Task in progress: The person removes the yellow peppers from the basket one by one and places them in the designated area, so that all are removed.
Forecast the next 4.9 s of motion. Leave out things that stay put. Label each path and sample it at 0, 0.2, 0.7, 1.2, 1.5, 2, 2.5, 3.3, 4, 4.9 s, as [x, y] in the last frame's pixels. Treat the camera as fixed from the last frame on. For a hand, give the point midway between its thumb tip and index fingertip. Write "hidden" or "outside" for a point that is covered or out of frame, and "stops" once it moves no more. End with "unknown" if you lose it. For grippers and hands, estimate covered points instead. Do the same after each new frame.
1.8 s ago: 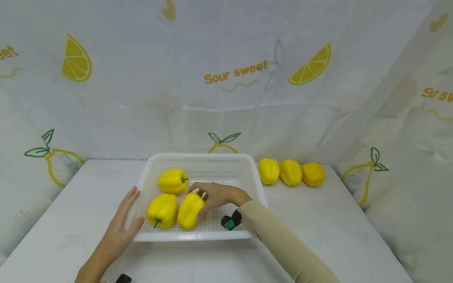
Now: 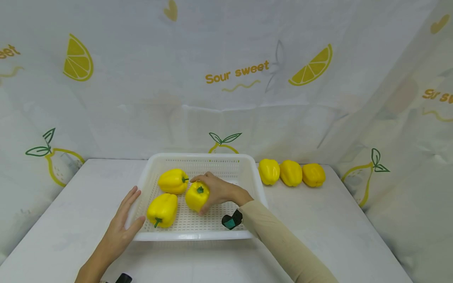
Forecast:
yellow bell pepper: [197, 197] [197, 196] [197, 196] [200, 193] [200, 190] [200, 191] [199, 194] [198, 191] [199, 187] [211, 181]
right hand: [199, 198] [199, 198] [200, 199] [199, 195] [198, 193] [200, 191] [200, 197] [197, 191] [200, 185] [212, 178]

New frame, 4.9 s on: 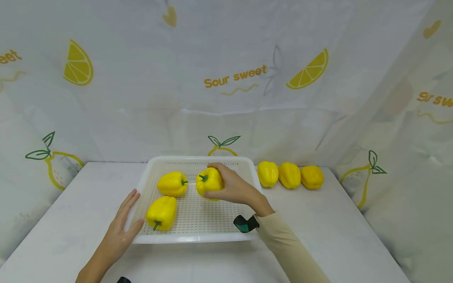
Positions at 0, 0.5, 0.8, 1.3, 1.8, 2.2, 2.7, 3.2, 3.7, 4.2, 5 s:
yellow bell pepper: [210, 183] [223, 183] [233, 182] [249, 181] [263, 185] [272, 187] [283, 186] [287, 187] [294, 187] [300, 189] [310, 193]
right hand: [211, 181] [224, 180] [234, 179] [251, 177] [266, 181] [276, 181] [286, 180] [292, 180] [299, 181] [304, 182] [315, 186]

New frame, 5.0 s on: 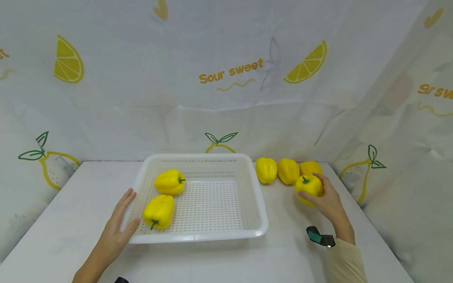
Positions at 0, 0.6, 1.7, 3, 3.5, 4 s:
yellow bell pepper: [309, 189] [313, 191] [320, 194] stops
right hand: [314, 183] [317, 185] [326, 189] [330, 188] stops

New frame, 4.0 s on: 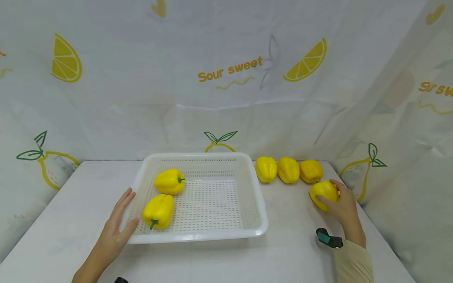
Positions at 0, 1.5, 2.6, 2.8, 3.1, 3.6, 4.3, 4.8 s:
right hand: [331, 189] [327, 180] [308, 176] [304, 176] [297, 177] [289, 178] [274, 183] [259, 176]

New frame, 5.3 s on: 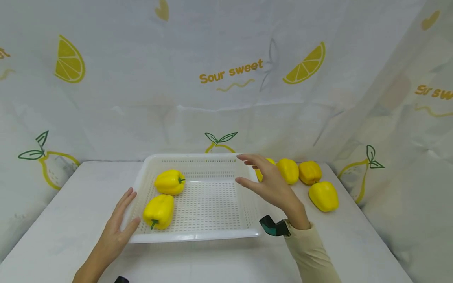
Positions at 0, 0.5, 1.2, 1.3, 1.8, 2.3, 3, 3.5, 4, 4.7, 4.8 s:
right hand: [243, 170] [223, 170] [198, 179] [195, 181] [184, 186] [174, 197] [167, 207] [163, 210] stops

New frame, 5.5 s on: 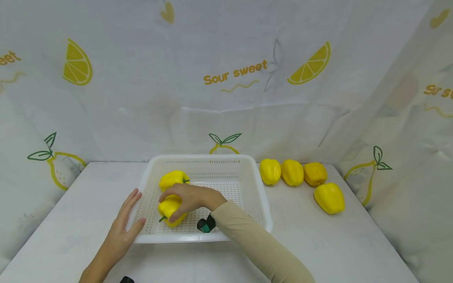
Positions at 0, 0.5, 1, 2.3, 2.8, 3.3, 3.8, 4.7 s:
yellow bell pepper: [172, 211] [175, 212] [176, 212] [171, 205] [174, 201] [185, 195] [198, 187] [226, 180]
right hand: [169, 214] [175, 216] [177, 216] [169, 207] [172, 203] [184, 197] [198, 188] [225, 180]

